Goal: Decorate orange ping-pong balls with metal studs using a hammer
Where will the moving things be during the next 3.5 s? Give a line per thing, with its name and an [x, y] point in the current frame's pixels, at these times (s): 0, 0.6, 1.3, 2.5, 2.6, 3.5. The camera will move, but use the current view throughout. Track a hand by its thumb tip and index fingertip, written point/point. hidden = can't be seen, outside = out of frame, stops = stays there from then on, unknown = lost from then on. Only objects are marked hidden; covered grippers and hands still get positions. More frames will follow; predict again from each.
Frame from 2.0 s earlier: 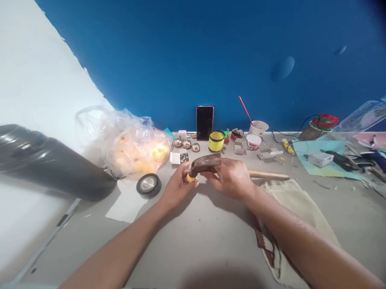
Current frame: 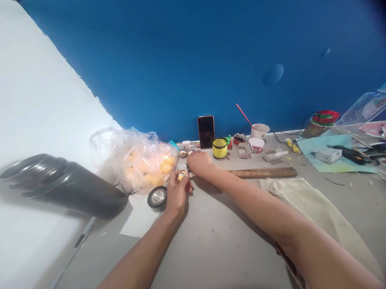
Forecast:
studded orange ping-pong ball: [183, 176] [184, 176] [194, 179] stops
small metal stud: hidden hidden [202, 171] [198, 177] stops
left hand: [190, 173]/[186, 174] [193, 173]/[186, 172] [201, 182]/[196, 171] [201, 180]/[196, 173] [201, 180]/[196, 173] [201, 182]/[196, 177]
right hand: [193, 164]/[191, 163] [192, 164]/[191, 165] [202, 173]/[203, 174] [198, 180]/[201, 181] stops

